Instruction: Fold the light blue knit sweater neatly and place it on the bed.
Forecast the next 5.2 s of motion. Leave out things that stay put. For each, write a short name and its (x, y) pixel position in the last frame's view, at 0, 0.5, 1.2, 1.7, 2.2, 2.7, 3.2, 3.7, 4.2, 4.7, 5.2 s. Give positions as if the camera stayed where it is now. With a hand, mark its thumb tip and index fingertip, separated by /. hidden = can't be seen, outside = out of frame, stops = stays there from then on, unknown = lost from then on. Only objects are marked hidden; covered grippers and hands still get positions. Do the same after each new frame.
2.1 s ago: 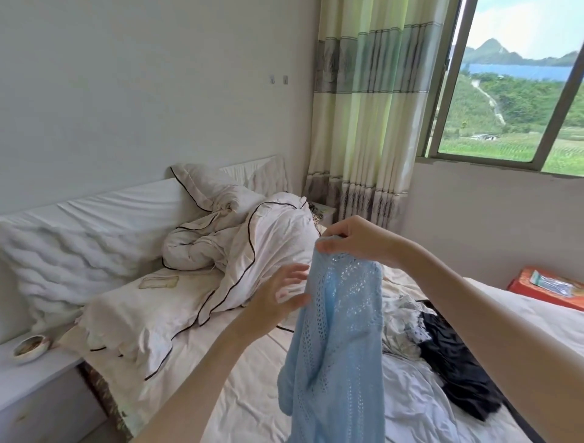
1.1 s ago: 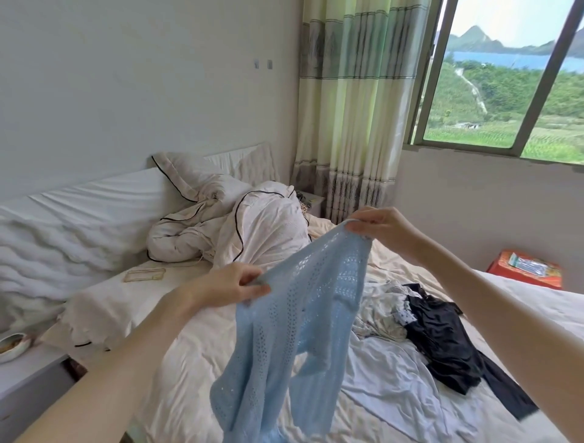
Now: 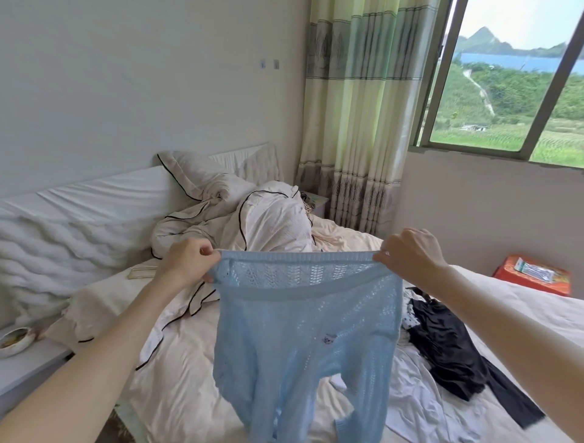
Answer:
light blue knit sweater: (306, 338) (293, 328) (298, 362) (292, 350) (286, 401) outside outside (233, 380) (235, 371) (237, 372) (238, 377)
left hand: (216, 252)/(208, 264) (227, 234)/(215, 246) (213, 279)/(212, 285) (203, 280)/(184, 289) (169, 360)/(169, 362) (77, 396)/(77, 396) (87, 369)/(80, 371) (182, 303)/(176, 305) (198, 297)/(193, 297) (202, 317)/(202, 311) (223, 329)/(223, 317)
right hand: (374, 246)/(382, 245) (377, 227)/(377, 233) (390, 281)/(391, 288) (386, 273)/(402, 283) (378, 311)/(378, 313) (410, 348)/(416, 346) (339, 305)/(349, 305) (278, 290)/(283, 292) (274, 289)/(277, 291) (271, 305)/(274, 299) (252, 323)/(257, 316)

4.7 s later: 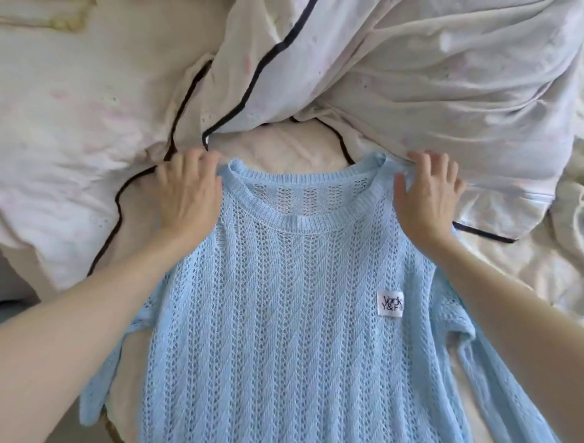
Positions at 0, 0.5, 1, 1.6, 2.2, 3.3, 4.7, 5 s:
light blue knit sweater: (303, 343) (307, 355) (304, 378) (296, 391) (296, 406) (304, 399) (163, 417) outside
left hand: (212, 180)/(210, 161) (268, 221)/(269, 186) outside/(253, 435) outside/(148, 421) outside outside outside outside
right hand: (402, 174)/(412, 156) (347, 220)/(357, 196) outside/(317, 438) outside outside outside (116, 348)/(139, 301) (95, 325)/(120, 277)

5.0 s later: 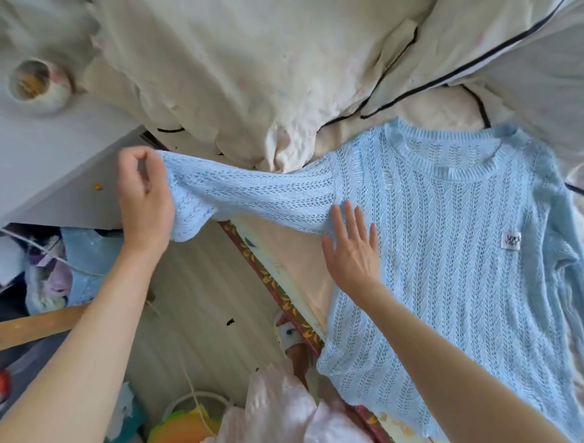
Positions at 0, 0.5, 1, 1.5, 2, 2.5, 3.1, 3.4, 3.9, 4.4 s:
light blue knit sweater: (443, 279) (473, 289) (453, 284) (488, 285) (451, 276) (457, 276) (462, 280) (456, 277) (433, 256) (446, 258)
left hand: (153, 151)/(160, 159) (349, 143)/(357, 155) (379, 243)/(379, 210) (474, 250)/(478, 241) (408, 277)/(439, 255) (407, 271)/(421, 265) (374, 254)/(377, 239) (345, 225)/(333, 225) (335, 231)/(334, 235) (333, 236)/(333, 253)
right hand: (324, 233)/(336, 202) (390, 259)/(395, 235) (430, 309)/(447, 280) (519, 303)/(499, 297) (513, 293)/(531, 290) (583, 307)/(577, 308) (513, 256)/(526, 244) (397, 185)/(397, 172) (337, 152)/(349, 160) (381, 198)/(385, 180)

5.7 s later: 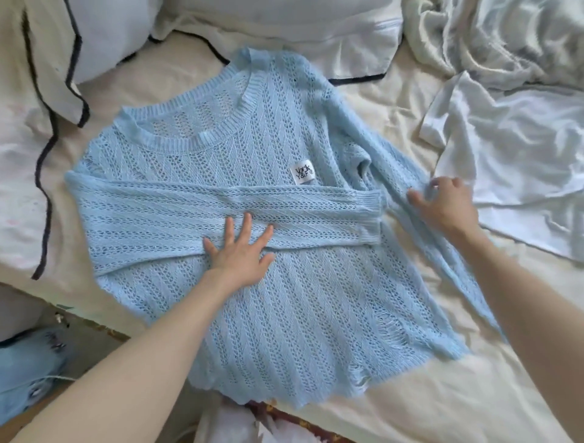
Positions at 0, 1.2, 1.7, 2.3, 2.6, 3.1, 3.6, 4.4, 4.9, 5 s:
light blue knit sweater: (260, 233) (244, 235) (238, 224) (253, 217) (256, 217) (255, 234) (253, 233) (245, 235) (248, 230) (248, 229)
left hand: (274, 252)/(272, 222) (261, 208)/(252, 213) (285, 105)/(280, 96) (322, 73)/(313, 64) (305, 109)/(298, 96) (262, 243)/(261, 257) (249, 274)/(244, 282) (197, 311)/(193, 312) (202, 310)/(195, 328) (202, 314)/(199, 324)
right hand: (413, 191)/(433, 184) (335, 204)/(333, 197) (344, 170)/(332, 177) (360, 161)/(358, 159) (355, 186)/(350, 181) (341, 247)/(344, 247) (294, 297)/(302, 286) (300, 278)/(298, 282) (366, 241)/(365, 243) (370, 245)/(371, 246)

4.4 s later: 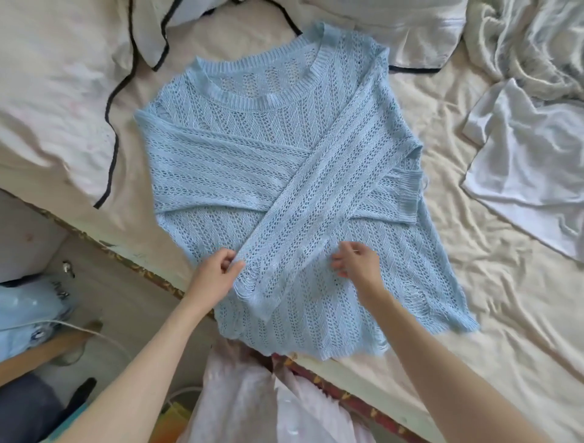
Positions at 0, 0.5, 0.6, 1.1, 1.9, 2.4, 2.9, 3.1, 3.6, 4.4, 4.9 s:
light blue knit sweater: (297, 196) (297, 194) (295, 193) (295, 194) (300, 206) (298, 195) (284, 144) (284, 145) (284, 144) (284, 143) (288, 146)
left hand: (245, 259)/(241, 259) (248, 260)/(238, 275) (248, 264)/(240, 274) (236, 279)/(206, 273) (222, 332)/(224, 337) (185, 276)/(182, 286) (164, 177)/(166, 175) (171, 192)/(170, 199) (150, 139)/(140, 148) (120, 97)/(115, 89) (209, 129)/(191, 100)
right hand: (341, 243)/(337, 247) (403, 218)/(403, 219) (406, 222)/(406, 224) (430, 240)/(446, 237) (443, 265)/(440, 271) (469, 193)/(472, 211) (410, 102)/(411, 108) (403, 128)/(411, 141) (401, 70)/(395, 87) (402, 43)/(401, 39) (391, 37)/(391, 39)

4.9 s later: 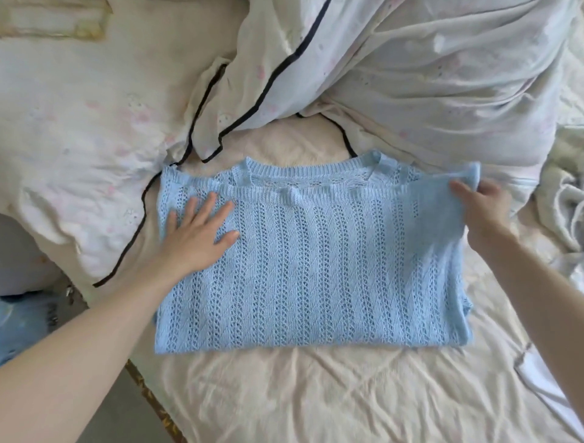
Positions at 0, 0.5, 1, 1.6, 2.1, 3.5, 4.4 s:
light blue knit sweater: (315, 260) (312, 255) (313, 255) (364, 251) (374, 246) (341, 375) (311, 404)
left hand: (236, 229)/(229, 195) (197, 270)/(185, 240) (173, 312)/(154, 278) (335, 255)/(328, 235) (337, 305)/(320, 285) (267, 358)/(269, 375) (256, 388)/(255, 381)
right hand: (451, 182)/(450, 184) (438, 253)/(453, 240) (306, 318)/(318, 283) (414, 287)/(387, 283) (446, 306)/(448, 298) (465, 438)/(456, 436) outside

